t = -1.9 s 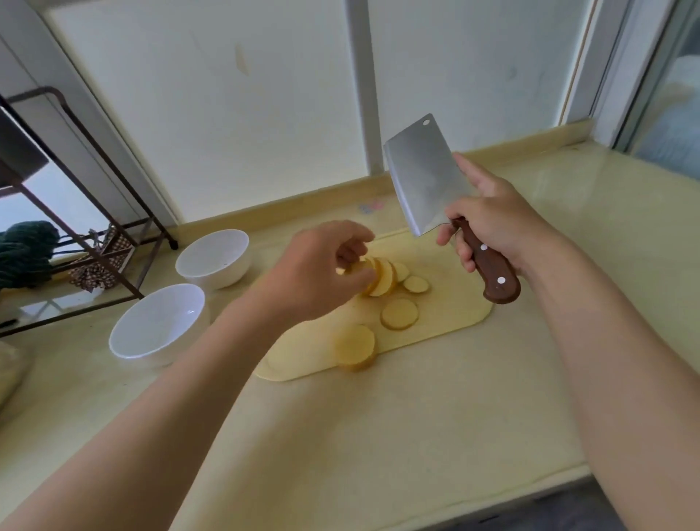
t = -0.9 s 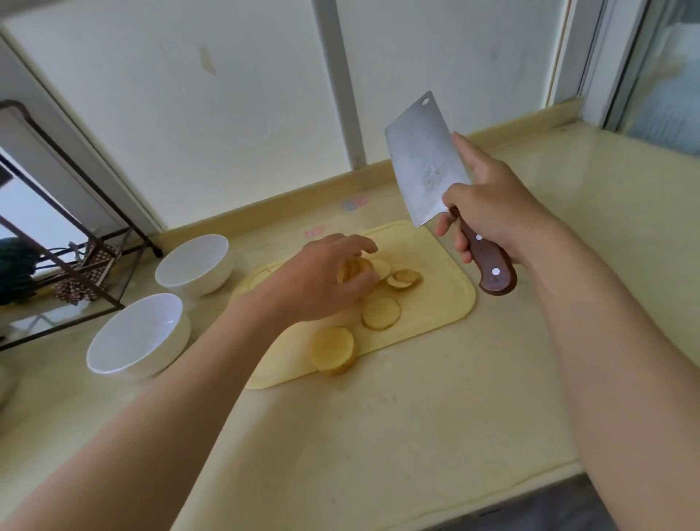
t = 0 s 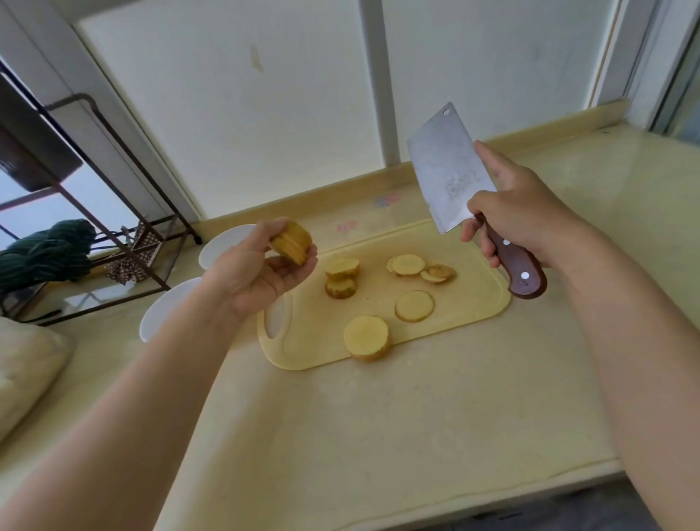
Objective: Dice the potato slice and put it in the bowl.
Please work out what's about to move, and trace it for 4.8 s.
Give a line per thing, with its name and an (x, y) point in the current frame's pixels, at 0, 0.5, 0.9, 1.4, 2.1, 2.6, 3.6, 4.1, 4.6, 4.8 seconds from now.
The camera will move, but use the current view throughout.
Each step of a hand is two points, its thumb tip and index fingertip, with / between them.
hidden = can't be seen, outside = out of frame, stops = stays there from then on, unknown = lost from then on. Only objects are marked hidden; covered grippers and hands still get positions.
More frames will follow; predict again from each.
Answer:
cleaver with wooden handle: (463, 192) (453, 198) (439, 207) (438, 206) (437, 208) (435, 211) (428, 215) (429, 214) (439, 208) (442, 206)
bunch of potato slices: (291, 242) (292, 261) (310, 268) (307, 281) stops
small bunch of potato slices: (341, 277) (341, 277) (341, 277) (346, 274) (320, 226) (305, 260) (305, 268) stops
thick round potato piece: (366, 337) (366, 337) (366, 337) (366, 337) (366, 337) (366, 337) (304, 245) (301, 248) stops
left hand: (291, 225)/(295, 235) (309, 288)/(308, 247) (323, 291)/(330, 245) (355, 289)/(376, 263) (324, 247)/(338, 221) (309, 276)/(326, 239) (314, 262)/(325, 231) (309, 254)/(319, 233) (405, 290)/(408, 261) (428, 316)/(424, 281)
right hand: (481, 207)/(467, 139) (472, 213)/(452, 146) (459, 221)/(433, 153) (459, 221)/(437, 152) (457, 223)/(436, 154) (457, 224)/(429, 154) (450, 228)/(420, 159) (453, 226)/(424, 156) (461, 221)/(439, 149) (464, 219)/(444, 150)

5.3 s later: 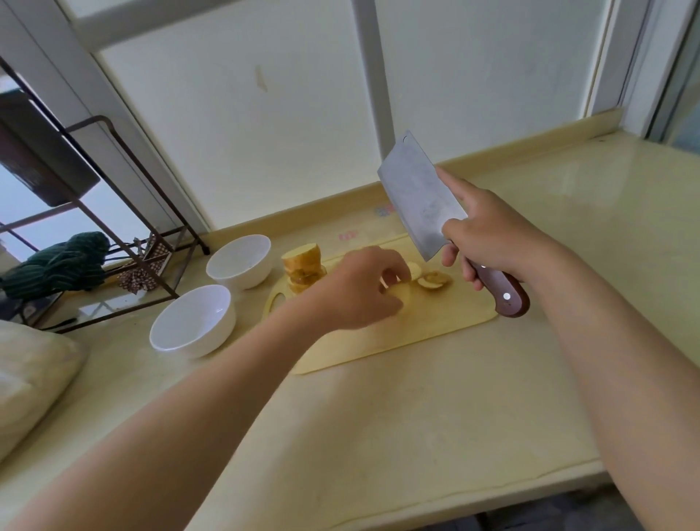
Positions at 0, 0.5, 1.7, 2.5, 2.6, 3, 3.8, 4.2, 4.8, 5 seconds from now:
cleaver with wooden handle: (435, 218) (432, 221) (449, 209) (441, 215) (438, 215) (438, 215) (461, 207) stops
wide thin potato slice: (397, 293) (297, 239) (299, 250) hidden hidden hidden hidden hidden hidden hidden
thin overlapping potato slices: (412, 270) (412, 270) (401, 271) (301, 242) stops
small potato slice: (433, 281) (433, 281) (433, 281) (433, 281) (433, 281) (433, 281) (437, 275) (398, 270) (410, 302) (416, 302)
left hand: (397, 299)/(408, 275) (295, 227)/(301, 224) (407, 281)/(415, 250) (305, 246)/(308, 238) (302, 246)/(306, 238) (294, 229)/(314, 203) (430, 274)/(433, 270) (415, 273)/(416, 260) (408, 297)/(410, 280) (417, 310)/(418, 291)
right hand: (456, 229)/(433, 163) (453, 232)/(428, 165) (468, 223)/(450, 153) (458, 229)/(436, 159) (457, 229)/(434, 160) (459, 227)/(437, 158) (480, 221)/(462, 152) (477, 224)/(456, 155) stops

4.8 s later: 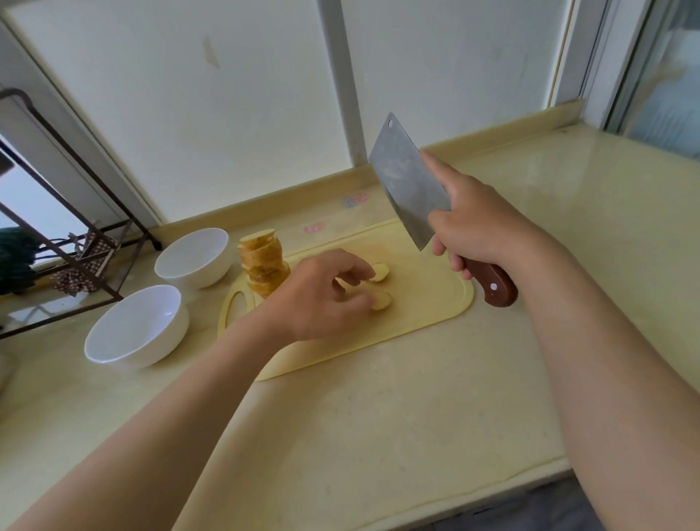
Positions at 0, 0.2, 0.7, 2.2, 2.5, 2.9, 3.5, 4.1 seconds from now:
cleaver with wooden handle: (424, 204) (426, 201) (435, 192) (448, 225) (469, 249) (466, 270) (451, 260) (457, 268)
small potato slice: (377, 299) (383, 299) (410, 274) (415, 272) (423, 273) (427, 276) (418, 279) (421, 282)
left hand: (375, 294)/(377, 276) (385, 307)/(386, 286) (401, 284)/(405, 279) (392, 276)/(397, 271) (404, 277)/(424, 255) (413, 278)/(419, 259) (414, 283)/(418, 269) (403, 277)/(408, 278)
right hand: (444, 217)/(421, 143) (445, 215)/(423, 141) (455, 209)/(428, 132) (467, 230)/(427, 162) (489, 254)/(445, 185) (483, 270)/(439, 204) (469, 263)/(423, 198) (477, 270)/(425, 200)

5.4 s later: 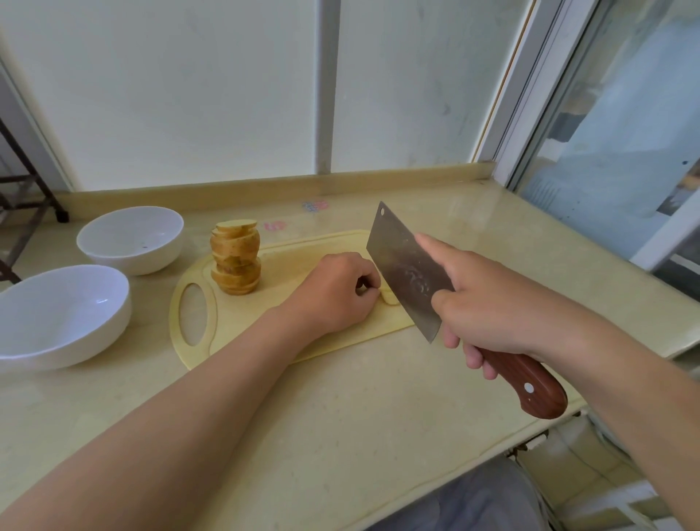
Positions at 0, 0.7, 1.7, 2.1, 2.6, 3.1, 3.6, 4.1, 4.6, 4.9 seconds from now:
cleaver with wooden handle: (429, 291) (404, 284) (454, 283) (436, 308) (410, 299) (463, 297) (459, 296) (452, 300) (459, 306) (432, 293)
small potato slice: (388, 294) (388, 297) (389, 292) (388, 292) (354, 296) hidden hidden hidden hidden hidden
small potato end slice: hidden hidden (348, 277) (349, 256) (351, 252) (385, 288) (388, 295) (395, 289) (396, 293) (397, 294)
left hand: (373, 288)/(378, 290) (376, 295)/(380, 296) (346, 277)/(356, 257) (347, 254)/(353, 246) (343, 245)/(351, 237) (379, 264)/(386, 266) (384, 301)/(385, 294) (386, 291)/(385, 298) stops
right hand: (442, 292)/(408, 223) (420, 291)/(388, 223) (469, 292)/(446, 226) (447, 315)/(431, 246) (425, 306)/(408, 241) (478, 300)/(456, 235) (474, 301)/(452, 232) (467, 302)/(429, 231) (475, 305)/(435, 235) (451, 300)/(412, 232)

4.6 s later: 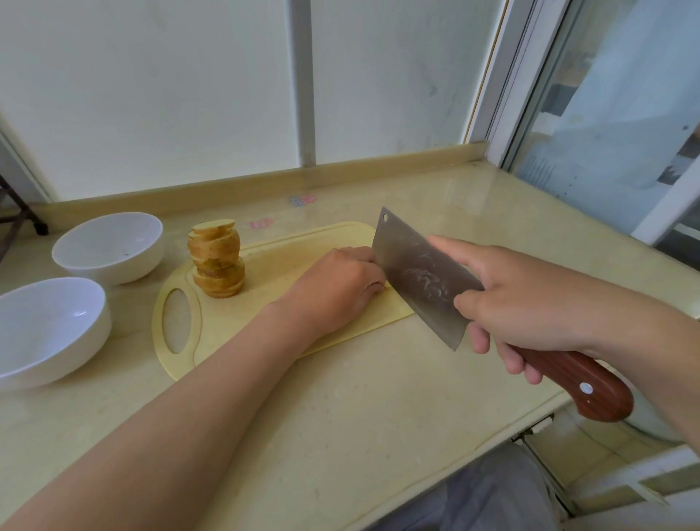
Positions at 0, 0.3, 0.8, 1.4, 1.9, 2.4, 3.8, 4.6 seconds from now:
cleaver with wooden handle: (448, 296) (420, 283) (442, 238) (443, 282) (438, 276) (450, 261) (432, 288) (420, 270)
left hand: (376, 283)/(378, 288) (379, 283)/(380, 289) (373, 286)/(374, 279) (384, 281)/(378, 278) (373, 281)/(386, 280) (366, 283)/(392, 277) (375, 288)/(378, 291) (361, 277)/(363, 279)
right hand: (464, 294)/(419, 223) (439, 290)/(396, 221) (459, 245)/(433, 176) (464, 286)/(429, 220) (458, 277)/(420, 215) (471, 266)/(439, 201) (451, 291)/(400, 223) (440, 271)/(397, 208)

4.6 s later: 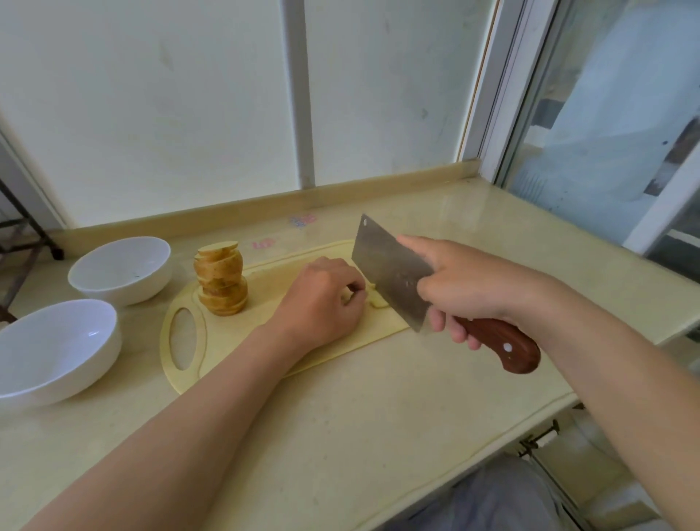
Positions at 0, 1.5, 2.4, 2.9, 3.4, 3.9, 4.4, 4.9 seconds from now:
cleaver with wooden handle: (413, 285) (386, 326) (400, 333) (320, 249) (174, 238) (262, 203) (372, 247) (402, 258)
diced potato pieces: hidden (337, 307) hidden hidden hidden (121, 273) hidden hidden
left hand: (359, 293)/(361, 294) (328, 247)/(337, 255) (374, 275)/(363, 285) (302, 180)/(298, 197) (113, 212)/(123, 226) (135, 201)/(143, 193) (226, 254)/(230, 235) (222, 253)/(233, 229)
right hand: (432, 285)/(389, 227) (398, 335)/(382, 275) (402, 336)/(388, 275) (331, 248)/(318, 188) (181, 239)/(172, 215) (270, 196)/(256, 149) (384, 247)/(361, 200) (413, 260)/(397, 218)

